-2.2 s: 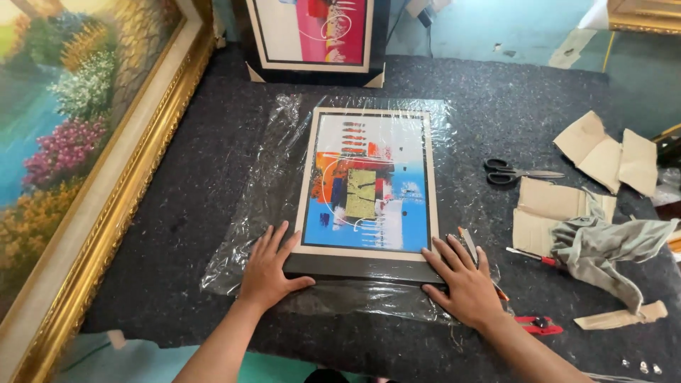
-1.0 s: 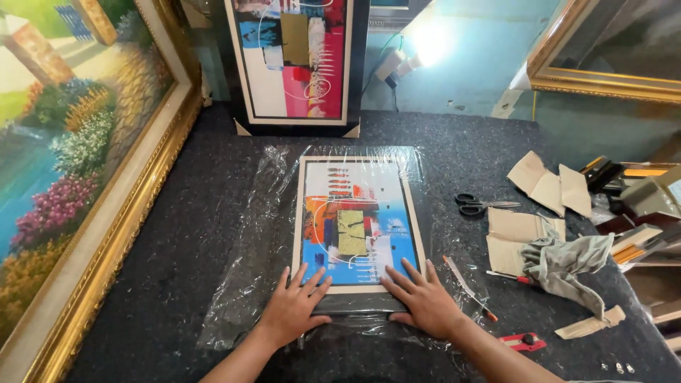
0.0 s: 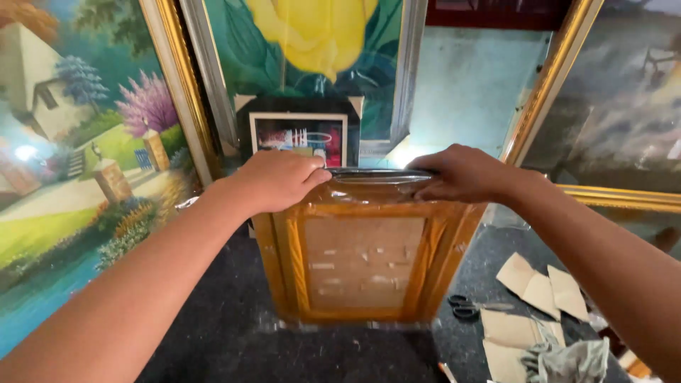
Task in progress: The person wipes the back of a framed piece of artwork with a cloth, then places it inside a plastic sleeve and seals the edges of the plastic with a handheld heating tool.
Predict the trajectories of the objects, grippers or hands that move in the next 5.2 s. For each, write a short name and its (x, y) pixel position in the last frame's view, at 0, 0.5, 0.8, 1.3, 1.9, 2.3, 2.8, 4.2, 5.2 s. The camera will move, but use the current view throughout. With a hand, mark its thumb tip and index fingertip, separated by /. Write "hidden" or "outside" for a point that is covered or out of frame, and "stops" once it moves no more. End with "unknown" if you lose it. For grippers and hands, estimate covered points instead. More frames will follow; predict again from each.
left hand: (328, 174)/(315, 183) (306, 207)/(316, 154) (323, 188)/(314, 155) (309, 189)/(327, 168) (350, 172)/(320, 169) (347, 192)/(344, 163) (340, 180)/(347, 164) (342, 172)/(347, 160) (357, 165)/(336, 150)
right hand: (417, 197)/(407, 177) (422, 200)/(403, 151) (425, 170)/(410, 151) (437, 176)/(409, 174) (393, 180)/(410, 162) (399, 187)/(397, 161) (403, 170)/(391, 154) (400, 164)/(387, 150) (381, 171)/(399, 151)

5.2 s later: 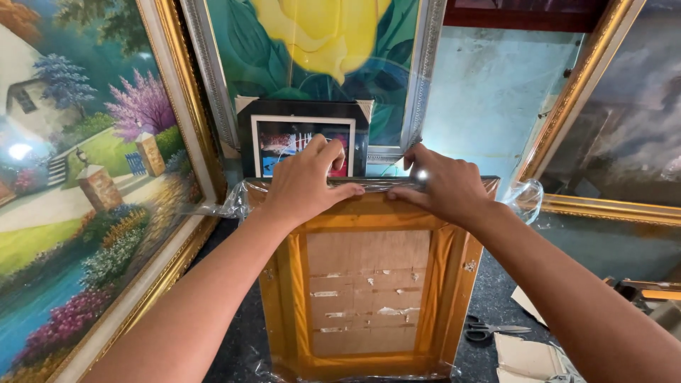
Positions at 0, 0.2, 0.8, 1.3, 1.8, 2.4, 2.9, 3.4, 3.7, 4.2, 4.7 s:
slim metal stapler with orange tips: hidden hidden hidden hidden hidden hidden outside outside outside outside (497, 349)
left hand: (363, 189)/(339, 170) (356, 197)/(351, 178) (353, 196)/(358, 186) (350, 191)/(358, 188) (378, 176)/(347, 187) (384, 177)/(354, 175) (376, 181)/(346, 176) (385, 177)/(346, 171) (379, 176)/(342, 162) (379, 176)/(342, 164) (380, 185)/(348, 178)
right hand: (390, 195)/(411, 171) (395, 193)/(387, 170) (411, 186)/(396, 176) (412, 187)/(400, 188) (405, 191)/(404, 190) (410, 201)/(393, 190) (397, 260)/(408, 215) outside outside outside (485, 301)/(468, 301)

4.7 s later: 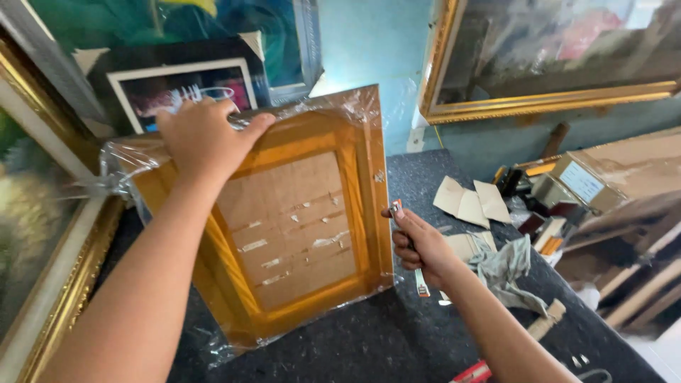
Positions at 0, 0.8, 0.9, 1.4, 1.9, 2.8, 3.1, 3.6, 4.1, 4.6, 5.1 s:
slim metal stapler with orange tips: (410, 247) (279, 109) (277, 106) (284, 110) (283, 100) (296, 115) (298, 123) (298, 129) (317, 163) (263, 91) (268, 109)
left hand: (270, 120)/(235, 121) (271, 118)/(236, 118) (271, 118)/(234, 118) (269, 121)/(233, 119) (271, 124)/(235, 119) (239, 131)/(241, 127) (240, 138)/(242, 142) (271, 115)/(240, 129) (260, 117)/(235, 122) stops
right hand: (397, 210)/(385, 216) (292, 130)/(289, 116) (293, 129)/(289, 112) (296, 133)/(286, 115) (294, 132)/(281, 104) (311, 114)/(284, 111) (313, 117)/(291, 126) (308, 121)/(298, 130) (310, 169)/(313, 161) (296, 109)/(275, 89) (299, 125)/(285, 112)

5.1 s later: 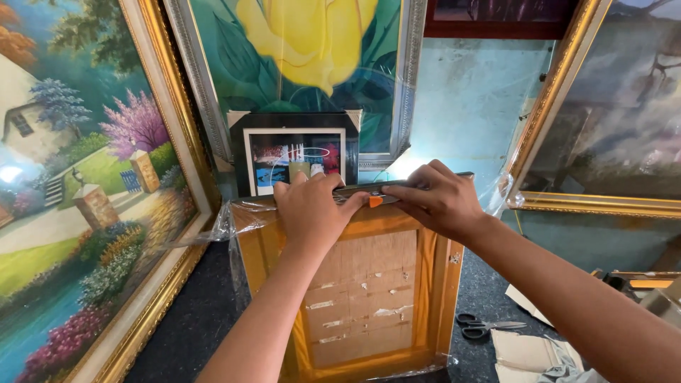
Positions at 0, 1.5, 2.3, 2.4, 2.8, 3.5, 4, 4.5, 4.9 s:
slim metal stapler with orange tips: (388, 197) (386, 192) (380, 189) (375, 196) (364, 197) (372, 187) (407, 211) (399, 220) (376, 179)
left hand: (369, 191)/(343, 185) (375, 193)/(343, 190) (344, 191)/(343, 181) (341, 195)/(340, 183) (343, 196)/(343, 186) (347, 187)/(343, 190) (347, 182)/(340, 198) (347, 186)/(345, 189) (339, 190)/(344, 181)
right hand: (396, 200)/(386, 188) (393, 198)/(387, 192) (389, 194)/(385, 177) (383, 200)/(377, 185) (374, 203)/(370, 192) (380, 192)/(376, 181) (411, 158)/(404, 195) (390, 174)/(386, 198) (377, 185)/(372, 170)

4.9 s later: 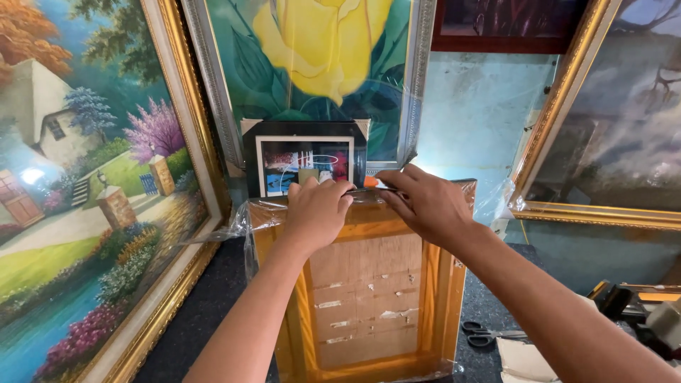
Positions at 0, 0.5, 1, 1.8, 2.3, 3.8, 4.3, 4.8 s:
slim metal stapler with orange tips: (384, 185) (374, 198) (370, 197) (377, 193) (378, 194) (416, 231) (384, 197) (367, 196)
left hand: (348, 196)/(353, 187) (359, 200)/(350, 192) (368, 201)/(350, 193) (365, 200)/(351, 193) (363, 203)/(352, 191) (356, 201)/(354, 189) (370, 211)/(351, 192) (372, 203)/(350, 193)
right hand: (385, 191)/(380, 177) (385, 205)/(372, 195) (380, 208)/(378, 201) (371, 204)/(374, 191) (374, 205)/(375, 187) (401, 175)/(405, 194) (376, 201)/(369, 190) (371, 203)/(368, 196)

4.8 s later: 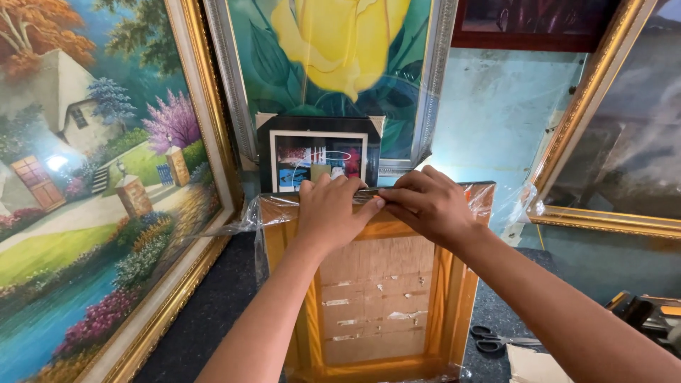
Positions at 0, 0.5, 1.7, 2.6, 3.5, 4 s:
framed abstract painting in clear plastic sleeve: (376, 295) (376, 293) (377, 293) (376, 293) (366, 280) (371, 282)
slim metal stapler with orange tips: (381, 195) (386, 196) (391, 193) (431, 212) (470, 378) outside
left hand: (386, 202)/(364, 191) (387, 206)/(363, 190) (386, 200)/(365, 188) (383, 202)/(362, 190) (378, 188)/(357, 189) (395, 201)/(354, 187)
right hand: (384, 202)/(382, 195) (389, 208)/(390, 197) (389, 208)/(397, 190) (416, 211)/(422, 197) (456, 362)/(465, 356) outside

